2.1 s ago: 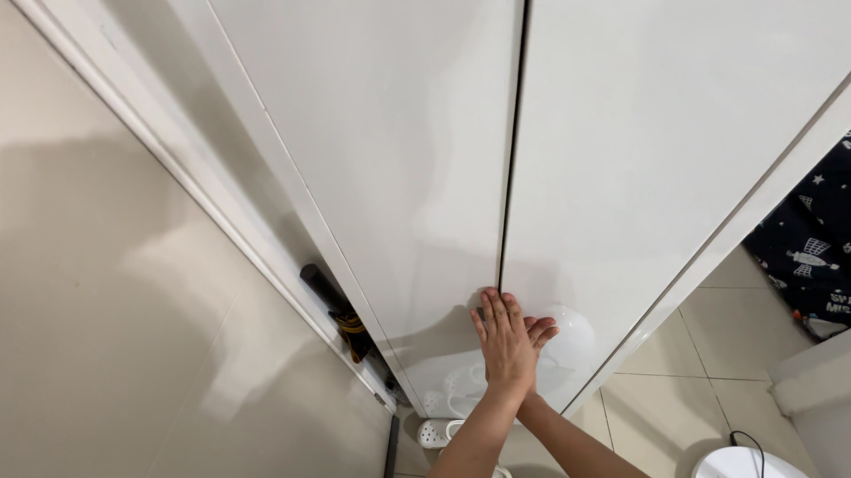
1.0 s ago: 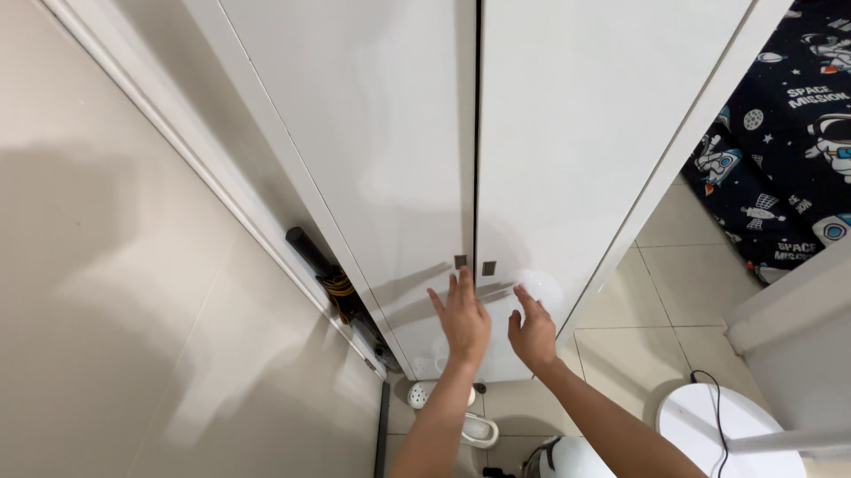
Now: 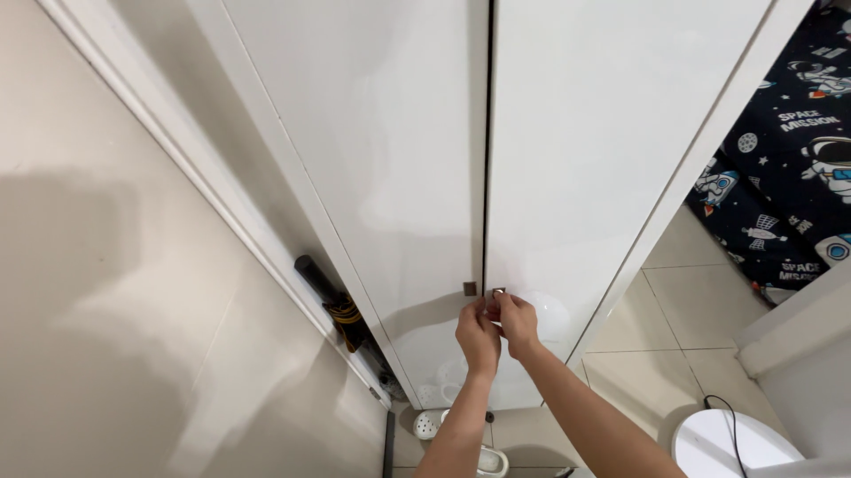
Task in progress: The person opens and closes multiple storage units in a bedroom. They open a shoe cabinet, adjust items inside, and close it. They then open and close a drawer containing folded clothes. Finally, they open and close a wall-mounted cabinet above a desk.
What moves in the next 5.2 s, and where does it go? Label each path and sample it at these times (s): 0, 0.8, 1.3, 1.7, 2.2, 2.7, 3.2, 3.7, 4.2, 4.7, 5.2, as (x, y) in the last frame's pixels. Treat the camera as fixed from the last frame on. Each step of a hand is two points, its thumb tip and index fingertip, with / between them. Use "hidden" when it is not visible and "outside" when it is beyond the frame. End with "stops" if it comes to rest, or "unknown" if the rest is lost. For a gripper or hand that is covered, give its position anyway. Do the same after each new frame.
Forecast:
white cabinet door: (598, 173) (601, 153) (589, 193) (581, 203) stops
left hand: (479, 314)/(484, 301) (488, 309)/(502, 305) (462, 324)/(470, 321) (466, 335)/(471, 330) (472, 331)/(474, 326) (482, 323)/(479, 311) (498, 322)/(485, 306) (503, 365)/(492, 328) (553, 404)/(540, 359) (647, 458)/(632, 405) (620, 437)/(610, 386)
right hand: (501, 294)/(492, 303) (499, 286)/(489, 298) (498, 288)/(493, 302) (499, 286)/(494, 298) (498, 287)/(495, 300) (512, 311)/(512, 307) (505, 316)/(505, 313) (508, 350)/(523, 314) (579, 401)/(584, 354) (664, 450)/(660, 394) (640, 434)/(633, 379)

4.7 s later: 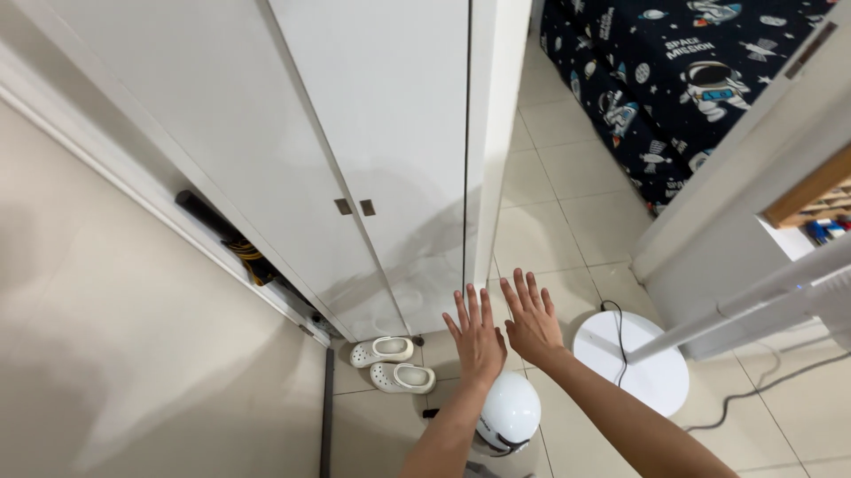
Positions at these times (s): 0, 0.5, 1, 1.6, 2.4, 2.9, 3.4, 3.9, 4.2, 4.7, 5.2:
left hand: (495, 331)/(482, 290) (475, 318)/(465, 277) (459, 322)/(449, 281) (447, 314)/(434, 276) (497, 280)/(493, 242) (581, 233)/(585, 195) (620, 215)/(628, 178) (617, 167)/(622, 134) (613, 147)/(610, 120) (622, 98)/(615, 74) (601, 67)/(591, 45)
right hand: (509, 324)/(505, 280) (493, 314)/(486, 270) (476, 319)/(471, 274) (461, 314)/(454, 271) (504, 283)/(507, 244) (598, 242)/(610, 204) (643, 219)/(656, 185) (642, 176)/(659, 147) (626, 156)/(641, 128) (640, 116)/(648, 90) (609, 75)/(614, 48)

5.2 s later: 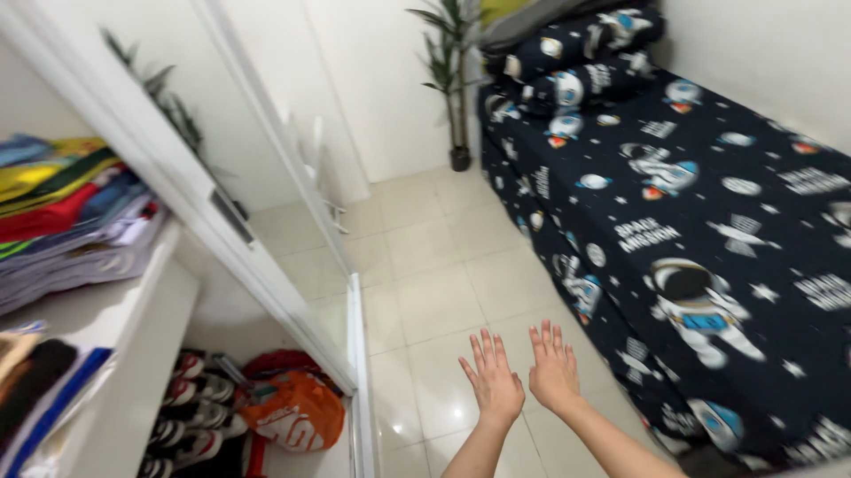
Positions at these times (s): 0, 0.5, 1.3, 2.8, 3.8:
white wardrobe drawer: (149, 352) (149, 352) (149, 352) (172, 330) (222, 311)
left hand: (515, 376)/(495, 337) (380, 371)/(347, 346) (289, 410)/(235, 421) (158, 459)/(159, 439) (235, 428)/(232, 412)
right hand: (534, 369)/(534, 326) (395, 352)/(373, 319) (284, 369)/(240, 362) (185, 309)/(189, 351) (247, 292)/(248, 335)

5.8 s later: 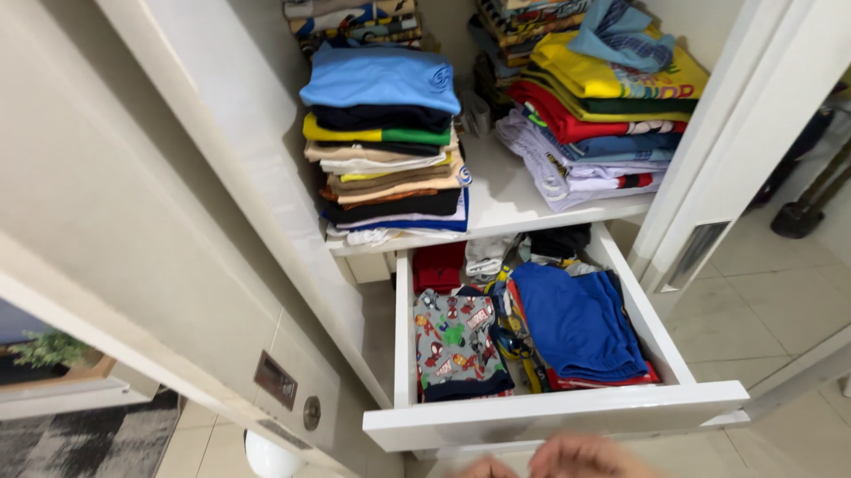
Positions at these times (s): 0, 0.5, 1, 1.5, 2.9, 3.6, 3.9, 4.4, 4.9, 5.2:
white wardrobe drawer: (539, 372) (539, 372) (539, 372) (539, 372) (539, 358) (532, 333) (523, 307) (513, 274) (506, 259) (503, 254)
folded blue shorts: (578, 323) (580, 331) (584, 333) (585, 332) (556, 294) (556, 294) (556, 294) (556, 294) hidden hidden
left hand: (479, 465)/(489, 448) (483, 307)/(482, 284) (472, 308)/(483, 286) (519, 298)/(508, 291) (536, 435)/(529, 407) (520, 371)/(524, 346) (505, 333)/(509, 293) (496, 301)/(499, 258) (499, 290)/(489, 247) (491, 287)/(484, 241)

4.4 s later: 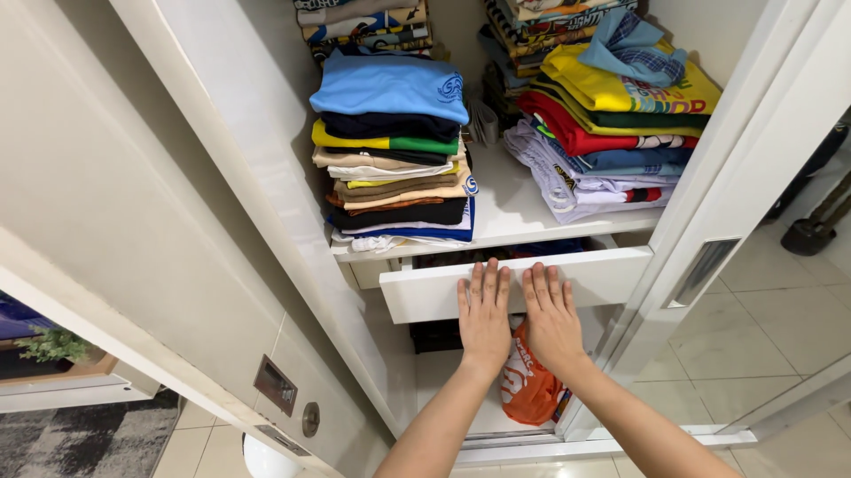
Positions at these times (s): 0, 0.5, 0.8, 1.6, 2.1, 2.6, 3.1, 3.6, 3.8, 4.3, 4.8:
white wardrobe drawer: (516, 283) (509, 267) (506, 262) (498, 267) (498, 267) (498, 267) (498, 267) (498, 267) (498, 267) hidden hidden
left hand: (498, 310)/(501, 267) (501, 298)/(491, 255) (493, 295)/(487, 249) (500, 302)/(491, 254) (509, 354)/(497, 303) (485, 439)/(476, 382) outside/(594, 459) outside outside outside outside
right hand: (536, 310)/(529, 270) (525, 289)/(521, 251) (519, 293)/(513, 248) (517, 298)/(512, 250) (524, 351)/(521, 296) (512, 440)/(507, 380) outside/(621, 465) outside outside outside unknown

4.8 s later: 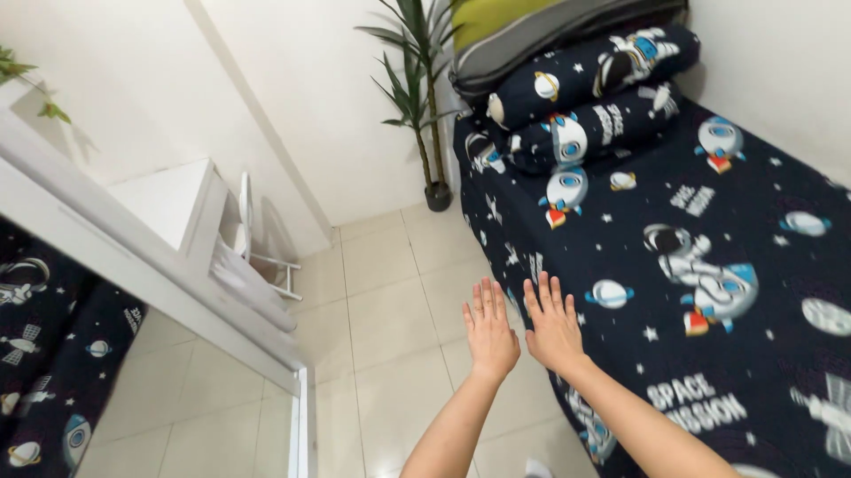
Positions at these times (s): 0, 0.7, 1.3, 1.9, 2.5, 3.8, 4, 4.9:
white desk drawer: (206, 223) (206, 223) (206, 223) (206, 223) (206, 223) (206, 223) (206, 223) (223, 231)
left hand: (510, 331)/(492, 282) (470, 206)/(454, 169) (417, 148)/(404, 117) (363, 120)/(345, 97) (268, 147)/(243, 129) (212, 195)/(178, 198) (204, 200)/(184, 206) (217, 274)/(221, 271)
right hand: (529, 332)/(528, 279) (483, 206)/(478, 165) (432, 147)/(428, 114) (375, 119)/(362, 94) (282, 143)/(261, 123) (216, 193)/(186, 193) (209, 194)/(194, 195) (226, 205)/(224, 228)

